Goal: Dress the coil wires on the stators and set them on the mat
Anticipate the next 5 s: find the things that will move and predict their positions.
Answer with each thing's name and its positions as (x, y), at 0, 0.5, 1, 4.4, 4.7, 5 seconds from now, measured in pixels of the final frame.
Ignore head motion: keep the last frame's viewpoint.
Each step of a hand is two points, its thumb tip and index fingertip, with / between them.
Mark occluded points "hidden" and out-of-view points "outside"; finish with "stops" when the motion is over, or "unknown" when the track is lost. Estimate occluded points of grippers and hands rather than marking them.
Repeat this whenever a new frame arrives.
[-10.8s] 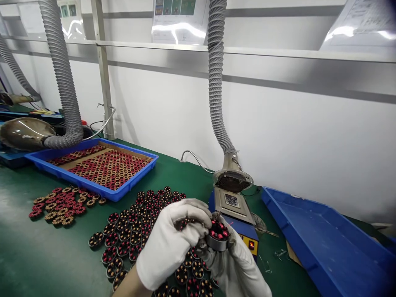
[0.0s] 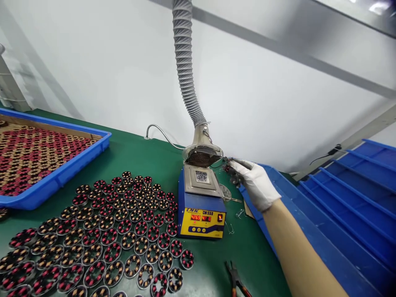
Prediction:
stator with red coils: (234, 172) (253, 271) hidden hidden hidden hidden
right hand: (230, 162)/(227, 160) outside/(265, 260) unknown

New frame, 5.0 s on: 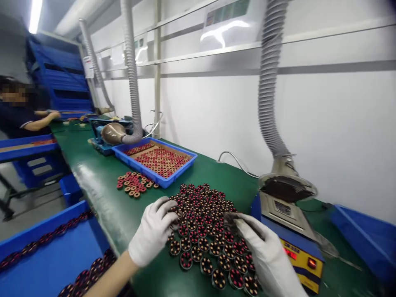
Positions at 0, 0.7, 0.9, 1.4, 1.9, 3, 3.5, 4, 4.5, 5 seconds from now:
stator with copper coils: (174, 223) (295, 234) (297, 239) (289, 236) (279, 223) (276, 220) (263, 219) (267, 218) (277, 220) (273, 216)
left hand: (172, 219)/(176, 217) (290, 236)/(302, 222) (279, 236)/(294, 226) (277, 235)/(288, 224) (278, 229)/(286, 215) (266, 226)/(280, 214) (257, 215)/(267, 212) (248, 202)/(257, 203) (280, 237)/(280, 210) (276, 230)/(277, 209)
right hand: (232, 221)/(226, 216) (307, 244)/(307, 228) (327, 235)/(323, 235) (318, 239)/(322, 241) (288, 221)/(279, 205) (288, 219)/(273, 209) (270, 216)/(263, 205) (282, 221)/(267, 209) (295, 217)/(277, 210) (293, 218)/(272, 214)

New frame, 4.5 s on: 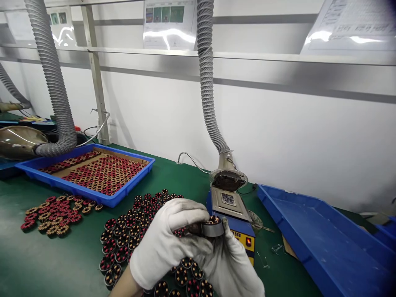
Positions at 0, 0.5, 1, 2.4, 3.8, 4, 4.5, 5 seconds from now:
stator with copper coils: (212, 226) (209, 222) (202, 232) (217, 225) (211, 227) stops
left hand: (214, 247)/(212, 216) (210, 239)/(210, 215) (198, 227)/(197, 227) (204, 235)/(211, 218) (189, 229)/(201, 217) (193, 233)/(205, 231) (192, 235)/(206, 234) (194, 228)/(206, 229)
right hand: (225, 219)/(212, 215) (225, 220)/(209, 219) (212, 229)/(199, 224) (225, 230)/(214, 211) (224, 234)/(214, 212) (215, 235)/(207, 213) (216, 238)/(208, 217) (215, 232)/(212, 212)

